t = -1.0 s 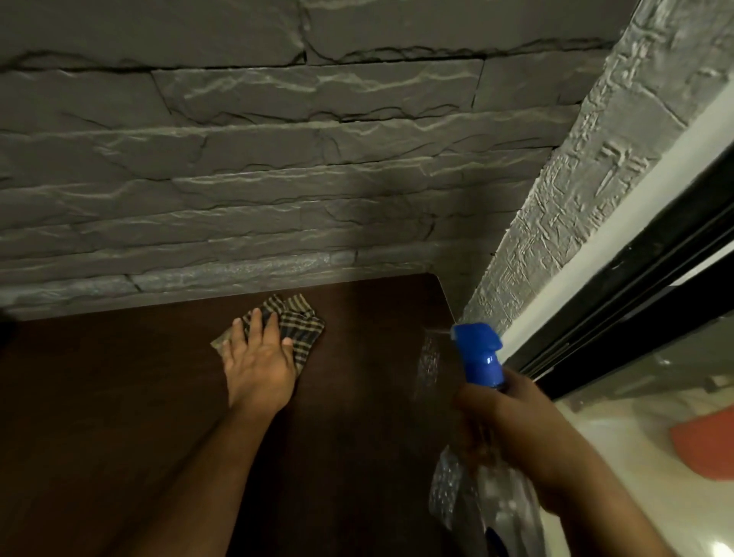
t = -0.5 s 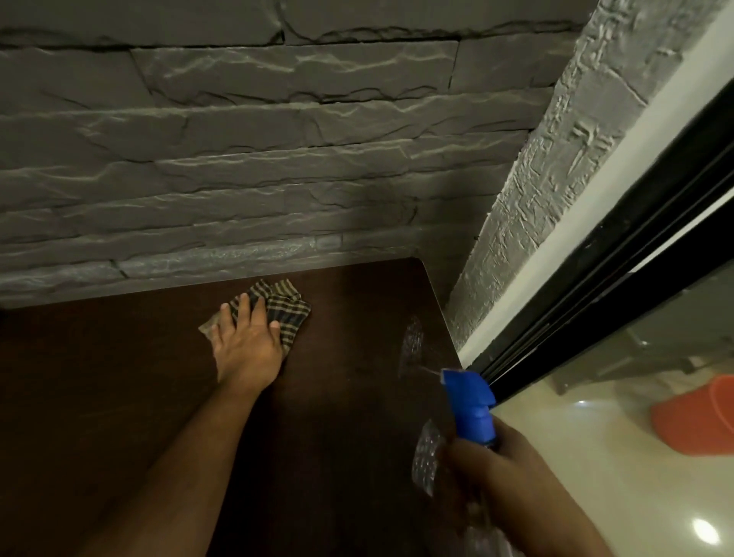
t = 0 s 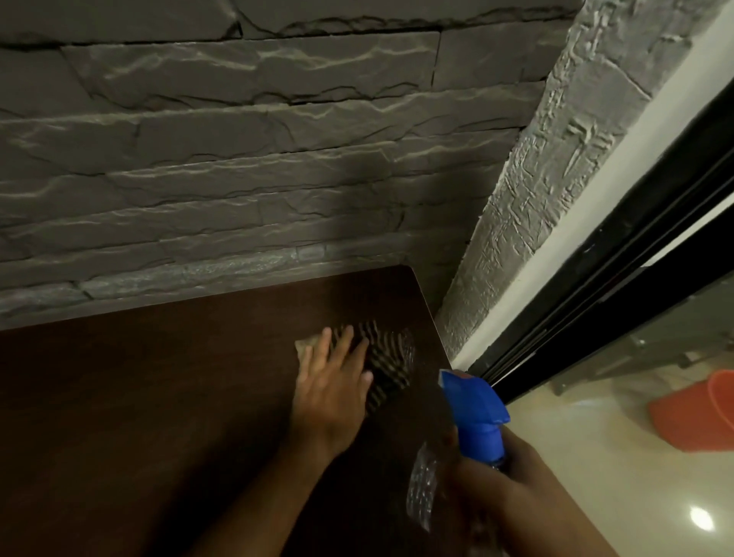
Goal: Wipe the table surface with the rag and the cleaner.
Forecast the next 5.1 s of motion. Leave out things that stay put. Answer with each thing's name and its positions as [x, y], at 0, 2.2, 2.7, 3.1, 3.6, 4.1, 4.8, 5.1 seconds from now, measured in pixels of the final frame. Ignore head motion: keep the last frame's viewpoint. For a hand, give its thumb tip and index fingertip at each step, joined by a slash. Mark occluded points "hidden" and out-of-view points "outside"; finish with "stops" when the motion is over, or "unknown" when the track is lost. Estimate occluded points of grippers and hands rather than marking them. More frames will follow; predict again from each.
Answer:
checked rag: [373, 358] [412, 301] [352, 402] [377, 363] [403, 320] [244, 366] [332, 556] [308, 446]
clear spray bottle with blue nozzle: [484, 482] hidden hidden hidden outside outside outside outside
left hand: [366, 360]/[358, 326] [407, 305]/[404, 277] [341, 396]/[330, 372] unknown

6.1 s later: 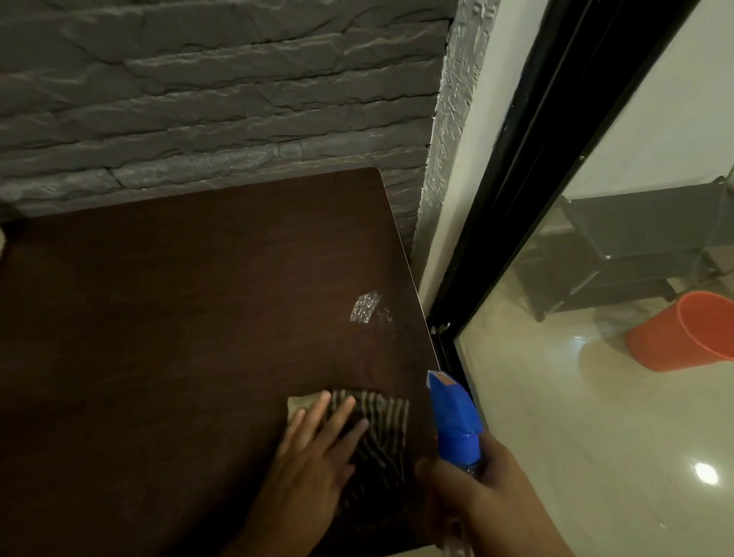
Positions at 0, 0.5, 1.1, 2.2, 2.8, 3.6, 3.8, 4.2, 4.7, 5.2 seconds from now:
checked rag: [367, 436] [248, 296] [272, 283] [377, 306] [391, 240] [377, 227] [373, 248] [391, 238] [308, 278] [283, 372]
clear spray bottle with blue nozzle: [460, 459] [406, 403] [381, 373] [430, 392] [409, 364] [393, 282] [386, 280] [388, 311] [443, 475] outside
left hand: [351, 466]/[367, 422] [240, 304]/[230, 281] [265, 288]/[256, 266] [371, 325]/[385, 298] [387, 252]/[394, 233] [370, 239]/[376, 220] [362, 238]/[368, 222] [386, 246]/[392, 225] [301, 285]/[297, 263] [277, 386]/[265, 352]
right hand: [416, 487]/[415, 444] [369, 418]/[375, 384] [341, 382]/[354, 353] [389, 410]/[392, 372] [367, 365]/[381, 335] [358, 284]/[371, 264] [351, 278]/[371, 255] [350, 327]/[364, 307] [391, 506]/[400, 450] outside

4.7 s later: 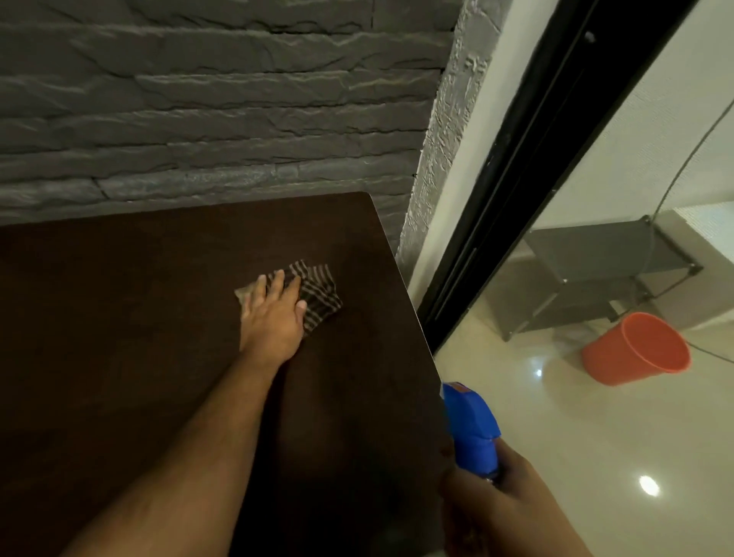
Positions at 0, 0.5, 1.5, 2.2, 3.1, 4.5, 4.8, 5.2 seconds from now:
checked rag: [307, 293] [287, 386] [349, 481] [434, 491] [449, 416] [418, 519] [315, 534] [99, 525]
clear spray bottle with blue nozzle: [476, 465] outside outside outside [535, 529] outside outside outside
left hand: [302, 299]/[295, 279] [283, 400]/[268, 366] [367, 517]/[344, 458] [440, 516]/[430, 457] [468, 451]/[461, 404] outside/[397, 479] outside/[296, 489] [99, 549]/[80, 484]
right hand: [433, 497]/[428, 448] outside outside outside [485, 541]/[481, 499] outside outside outside

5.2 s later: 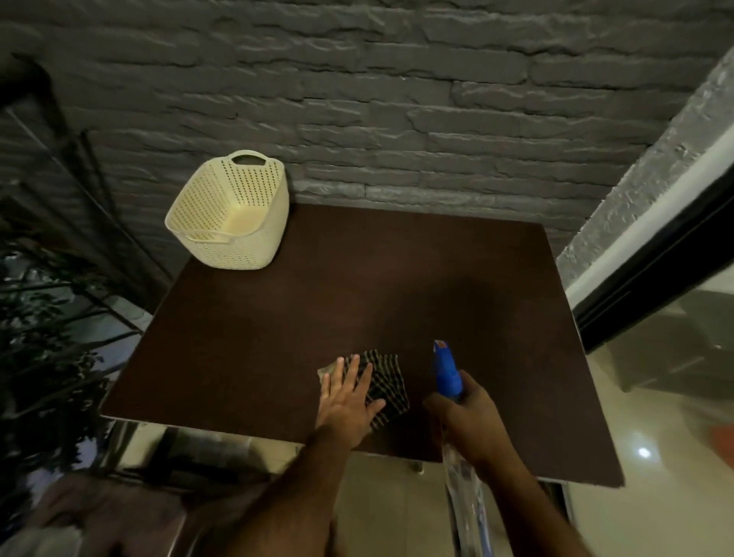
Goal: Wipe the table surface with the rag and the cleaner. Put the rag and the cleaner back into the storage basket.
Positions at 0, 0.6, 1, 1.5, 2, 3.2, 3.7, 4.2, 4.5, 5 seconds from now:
checked rag: [378, 384] [243, 362] [269, 373] [343, 389] [423, 424] [239, 213] [250, 231] [260, 248] [250, 251] [250, 251]
clear spray bottle with blue nozzle: [459, 454] [311, 384] [348, 382] [423, 376] [473, 364] [332, 221] [304, 176] [297, 166] [255, 115] [233, 154]
left hand: [382, 395]/[368, 360] [244, 363]/[222, 343] [280, 381]/[249, 360] [368, 412]/[335, 374] [415, 435]/[422, 408] [214, 211]/[233, 197] unknown
right hand: [427, 404]/[433, 389] [262, 343]/[269, 329] [298, 339]/[303, 323] [385, 332]/[386, 316] [439, 320]/[443, 302] [304, 197]/[320, 190] [275, 149]/[284, 128] [272, 131]/[282, 116] [229, 63]/[231, 45] [214, 128]/[221, 119]

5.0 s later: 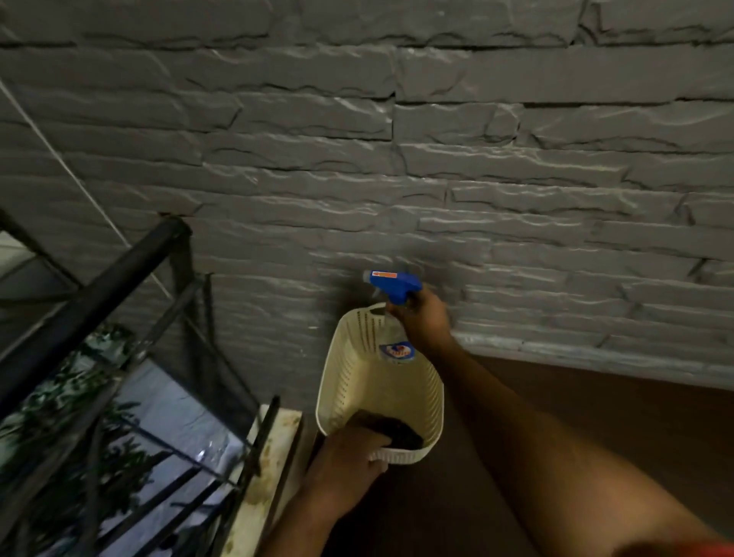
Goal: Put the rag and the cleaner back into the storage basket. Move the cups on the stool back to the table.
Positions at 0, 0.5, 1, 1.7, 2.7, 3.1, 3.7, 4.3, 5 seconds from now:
clear spray bottle with blue nozzle: [395, 327] [386, 344] stops
left hand: [387, 453]/[391, 425] [373, 447]/[387, 430] [396, 456]/[399, 424] outside outside outside outside outside outside/[574, 505]
right hand: [389, 310]/[394, 297] [378, 327]/[385, 315] [414, 362]/[422, 333] outside outside outside outside outside outside/[722, 535]

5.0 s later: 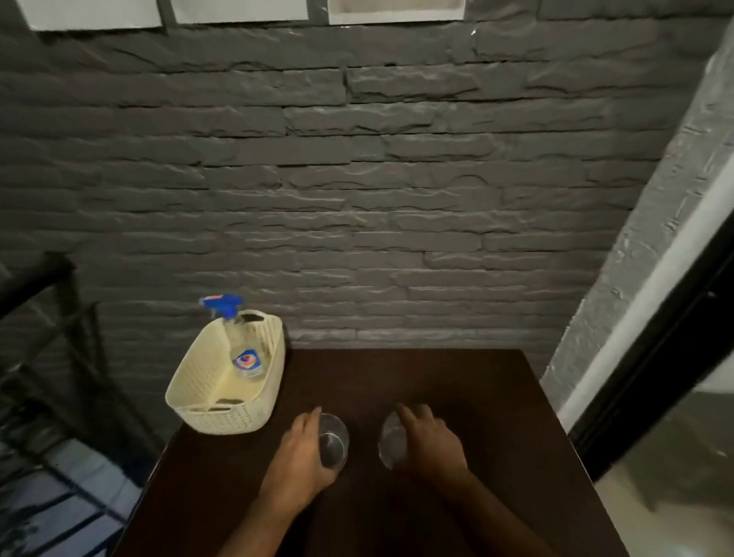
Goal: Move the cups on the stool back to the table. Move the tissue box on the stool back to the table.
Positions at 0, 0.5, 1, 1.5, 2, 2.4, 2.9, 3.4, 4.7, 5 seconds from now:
clear glass cup: [330, 442] [345, 406] [353, 353] [379, 345] [384, 346] [385, 343] [385, 349] [385, 349] hidden hidden
frosted glass cup: [393, 441] [404, 410] [402, 351] [421, 345] [422, 346] [422, 346] [427, 347] [427, 347] hidden hidden
left hand: [345, 457]/[316, 398] [355, 416]/[335, 366] [362, 365]/[345, 331] [387, 358]/[369, 326] [391, 358]/[373, 326] [394, 360]/[372, 321] [374, 374]/[350, 342] [201, 528]/[172, 491] outside outside
right hand: [389, 461]/[396, 398] [396, 420]/[410, 374] [399, 360]/[406, 327] [420, 353]/[428, 327] [424, 357]/[428, 329] [423, 362]/[429, 326] [405, 362]/[410, 337] [227, 495]/[229, 467] outside outside

